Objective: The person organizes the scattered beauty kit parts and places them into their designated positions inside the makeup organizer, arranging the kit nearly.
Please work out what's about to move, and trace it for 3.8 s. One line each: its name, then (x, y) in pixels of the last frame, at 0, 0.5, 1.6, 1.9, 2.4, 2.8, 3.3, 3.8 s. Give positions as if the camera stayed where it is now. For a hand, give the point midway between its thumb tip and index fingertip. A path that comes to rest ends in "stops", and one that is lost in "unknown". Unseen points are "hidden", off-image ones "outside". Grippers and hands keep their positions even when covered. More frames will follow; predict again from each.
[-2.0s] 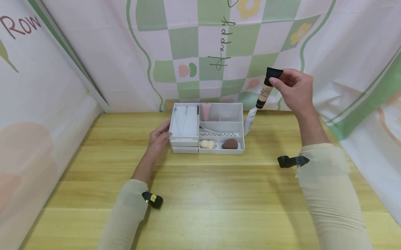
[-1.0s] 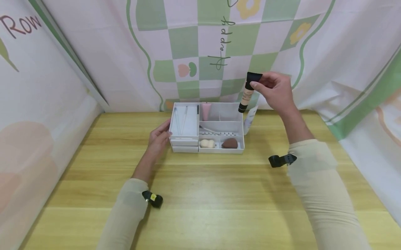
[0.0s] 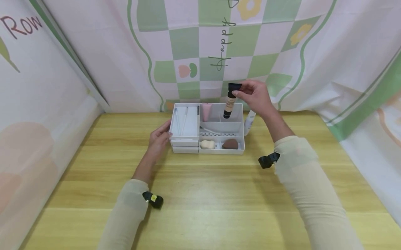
beige and black foundation tube: (231, 101) (224, 103) (218, 111) (218, 114) stops
right hand: (242, 91) (235, 93) (228, 103) (228, 106) stops

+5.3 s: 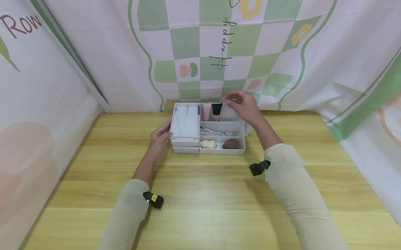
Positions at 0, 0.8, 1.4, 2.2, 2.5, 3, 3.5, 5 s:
white and lavender cosmetic tube: (247, 128) (247, 128) (247, 128) (251, 121) (251, 122) (251, 122) (252, 122) (256, 107)
right hand: (236, 98) (258, 91) (269, 98) (263, 112) (260, 115) (261, 117) (261, 116) (266, 97)

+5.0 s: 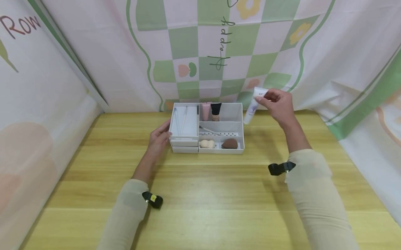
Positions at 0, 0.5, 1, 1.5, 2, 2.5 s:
white and lavender cosmetic tube: (254, 106) (248, 102) (241, 104) (238, 110) (236, 113) (236, 114)
right hand: (265, 97) (260, 92) (251, 95) (247, 104) stops

